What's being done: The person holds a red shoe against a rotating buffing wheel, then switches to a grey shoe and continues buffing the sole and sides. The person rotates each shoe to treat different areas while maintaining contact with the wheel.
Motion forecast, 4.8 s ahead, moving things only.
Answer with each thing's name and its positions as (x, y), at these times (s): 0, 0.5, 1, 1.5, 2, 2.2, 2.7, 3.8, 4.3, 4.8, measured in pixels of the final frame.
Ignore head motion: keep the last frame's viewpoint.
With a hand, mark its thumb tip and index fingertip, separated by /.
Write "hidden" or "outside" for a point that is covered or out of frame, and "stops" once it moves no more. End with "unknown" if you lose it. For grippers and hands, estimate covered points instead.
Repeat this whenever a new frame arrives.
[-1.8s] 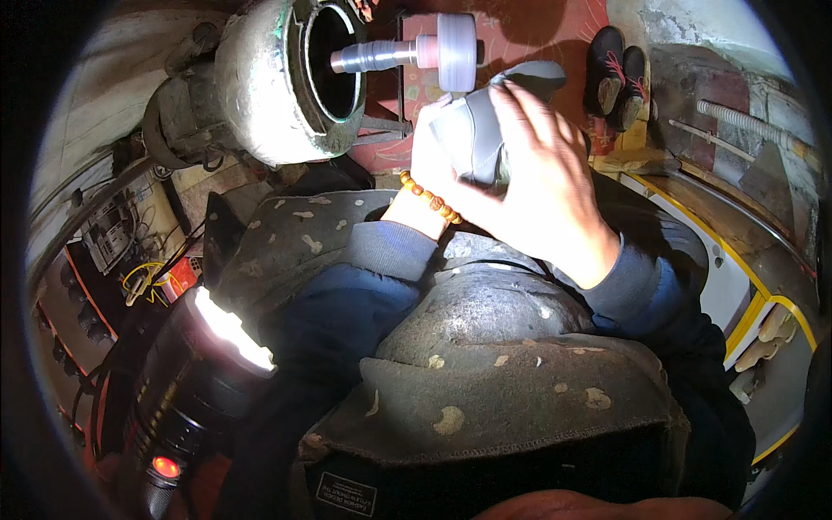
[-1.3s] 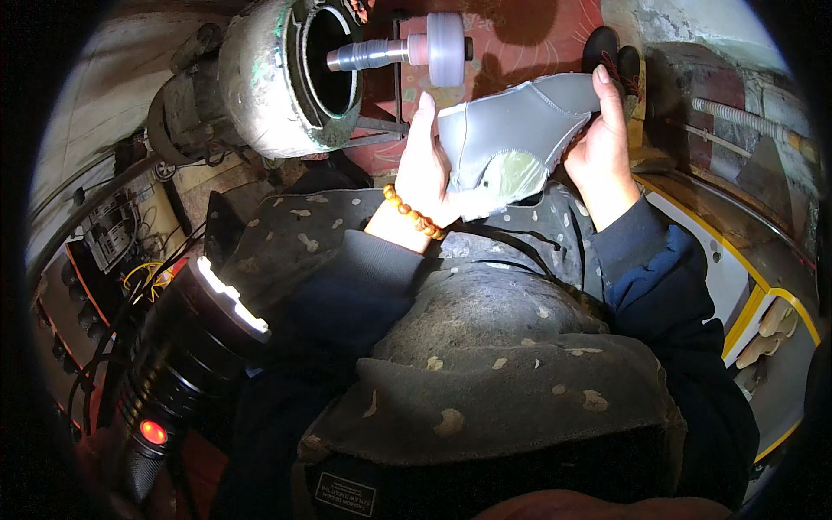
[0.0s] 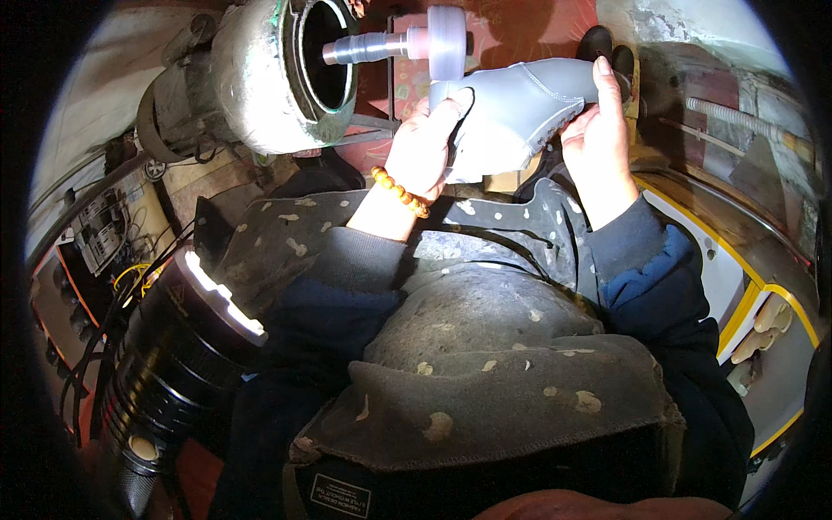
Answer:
grey lace-up shoe: (510, 114) (493, 113) (470, 122) (482, 114) (463, 125) (457, 130) (457, 128) (450, 140) (454, 162) (456, 150)
left hand: (455, 97)/(474, 92) (437, 102)/(453, 91) (414, 114)/(432, 96) (433, 104)/(440, 93) (413, 128)/(425, 106) (403, 135)/(417, 114) (399, 129)/(412, 108) (396, 160)/(397, 135) (420, 185)/(398, 158) (474, 141)/(432, 120)
right hand: (603, 63)/(582, 66) (582, 58)/(568, 61) (554, 60)/(547, 83) (570, 53)/(571, 81) (541, 62)/(528, 77) (540, 61)/(510, 72) (549, 55)/(512, 72) (529, 54)/(489, 75) (495, 81)/(481, 80) (484, 108)/(484, 81)

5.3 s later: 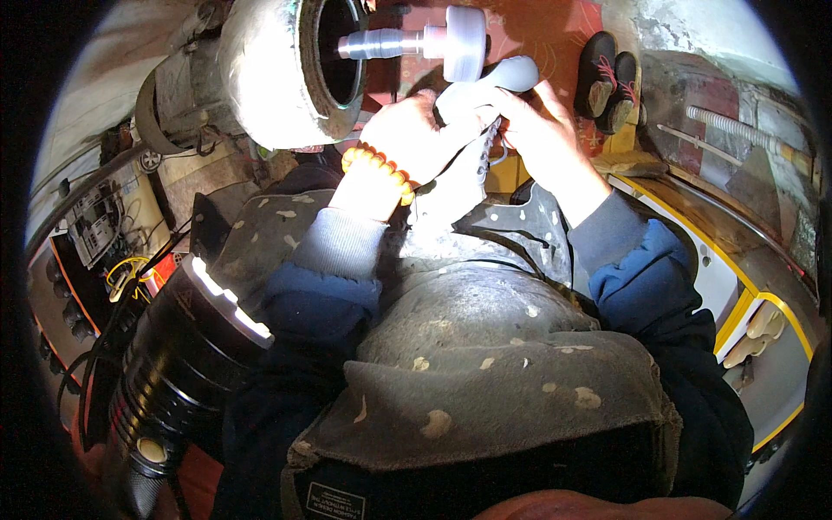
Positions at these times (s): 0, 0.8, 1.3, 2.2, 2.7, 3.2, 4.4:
grey lace-up shoe: (465, 146) (467, 146) (473, 127) (472, 119) (461, 123) (466, 134) (494, 120)
left hand: (479, 122)/(434, 111) (481, 154)/(450, 110) (488, 142)/(448, 104) (490, 146)/(473, 109) (488, 144)/(477, 104) (479, 158)/(466, 109) (483, 110)/(477, 94)
right hand: (495, 103)/(499, 78) (464, 119)/(484, 86) (467, 106)/(487, 78) (449, 122)/(482, 93) (438, 141)/(481, 79) (457, 186)/(498, 96) (488, 157)/(520, 85)

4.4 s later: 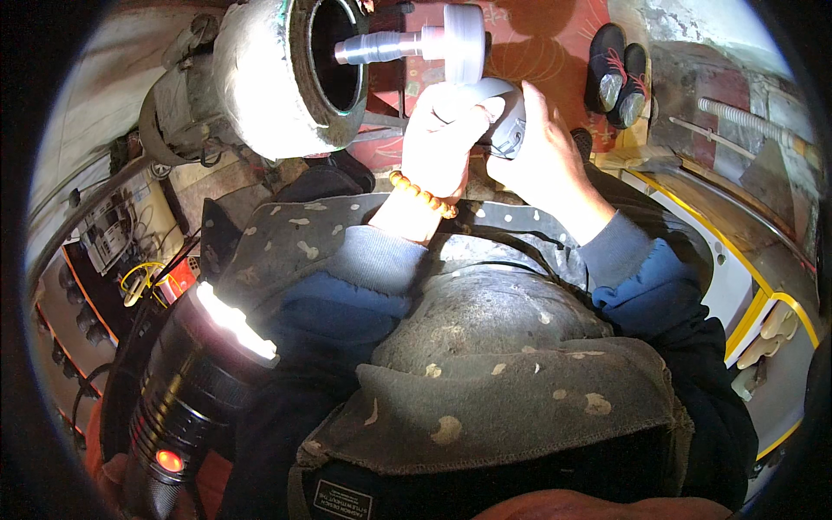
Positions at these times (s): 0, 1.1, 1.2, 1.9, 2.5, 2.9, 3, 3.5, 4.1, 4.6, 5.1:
grey lace-up shoe: (502, 120) (499, 116) (499, 115) (498, 112) (532, 127) (536, 115) (536, 115) (511, 116) (513, 111) (491, 123) (490, 127)
left hand: (490, 110)/(483, 94) (462, 116)/(461, 92) (464, 116)/(463, 92) (455, 117)/(459, 92) (464, 139)/(453, 115) (455, 111)/(458, 92) (454, 110)/(457, 92) (427, 125)/(442, 95) (418, 121)/(435, 98) (394, 137)/(410, 114) (382, 125)/(410, 114)
right hand: (498, 157)/(527, 83) (520, 138)/(515, 63) (521, 136)/(518, 62) (516, 130)/(514, 62) (572, 88)/(569, 84) (572, 84)/(567, 86) (571, 82)/(567, 85) (546, 78)/(550, 78) (541, 74)/(547, 71) (521, 96)/(519, 83) (526, 119)/(529, 82)

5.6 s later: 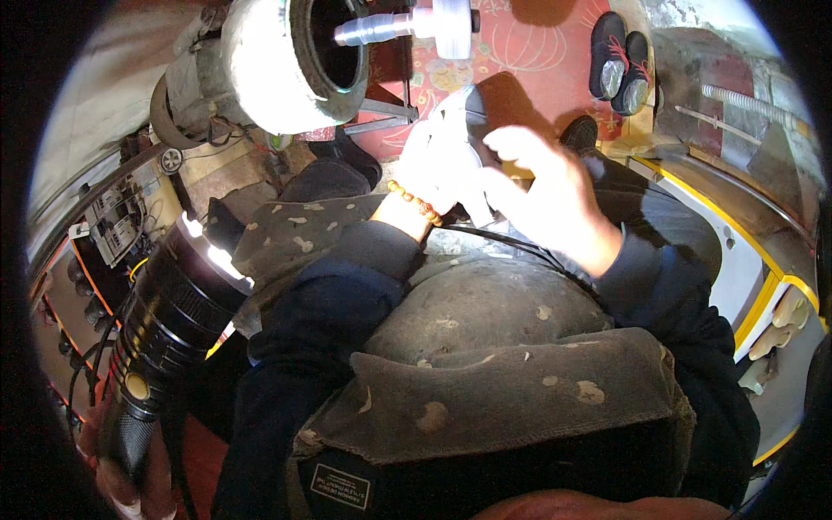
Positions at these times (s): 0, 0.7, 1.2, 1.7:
grey lace-up shoe: (462, 146) (502, 162) (562, 176) (614, 232)
left hand: (480, 138)/(472, 94) (470, 114)/(535, 126) (517, 189)/(532, 151) (573, 256)/(581, 192)
right hand: (490, 171)/(500, 136) (569, 90)/(531, 86) (616, 156)/(606, 131) (666, 237)/(652, 189)

